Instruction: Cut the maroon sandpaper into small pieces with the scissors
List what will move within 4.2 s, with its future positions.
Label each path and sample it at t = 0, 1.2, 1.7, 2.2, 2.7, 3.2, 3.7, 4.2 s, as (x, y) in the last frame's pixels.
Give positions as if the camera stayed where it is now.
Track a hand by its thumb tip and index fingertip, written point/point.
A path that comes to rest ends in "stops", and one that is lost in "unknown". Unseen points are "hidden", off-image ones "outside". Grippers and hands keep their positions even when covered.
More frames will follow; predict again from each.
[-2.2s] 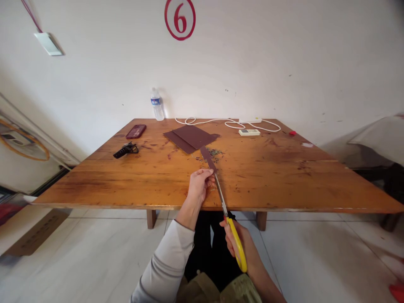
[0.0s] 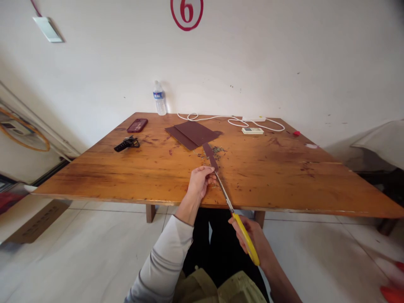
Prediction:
right hand: (227, 220)/(234, 229) (224, 218)/(222, 224) (220, 217)/(222, 230) (223, 221)/(222, 224) (227, 219)/(229, 227) (227, 220)/(230, 227) (229, 219)/(224, 225) unknown

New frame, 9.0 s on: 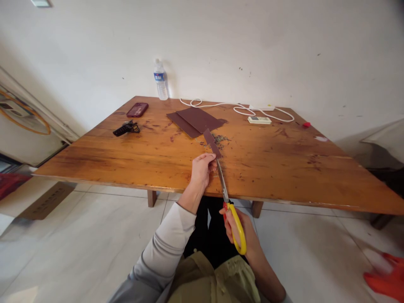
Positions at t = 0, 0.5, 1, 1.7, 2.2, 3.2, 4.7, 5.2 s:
right hand: (221, 207)/(223, 220) (226, 204)/(228, 215) (228, 204)/(229, 216) (228, 209)/(231, 220) (227, 210)/(226, 214) (223, 206)/(216, 214) (217, 208)/(217, 217) (226, 205)/(219, 214)

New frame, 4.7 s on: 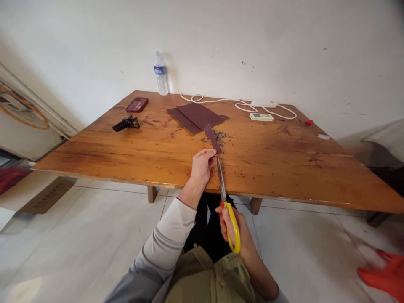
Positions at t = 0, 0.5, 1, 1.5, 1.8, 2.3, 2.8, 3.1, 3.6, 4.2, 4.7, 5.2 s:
yellow and red handled scissors: (225, 201) (228, 198) (229, 202) (229, 202) (229, 201) (230, 203) (231, 202) (235, 201) (237, 199) (239, 199) stops
right hand: (218, 204)/(217, 213) (227, 201)/(219, 210) (230, 205)/(219, 210) (231, 205)/(220, 213) (231, 207)/(220, 213) (232, 207)/(220, 213) (232, 207)/(221, 213) (236, 206)/(227, 213) (239, 204)/(229, 210) (241, 204)/(230, 208) (241, 203)/(230, 207) (241, 202)/(233, 210)

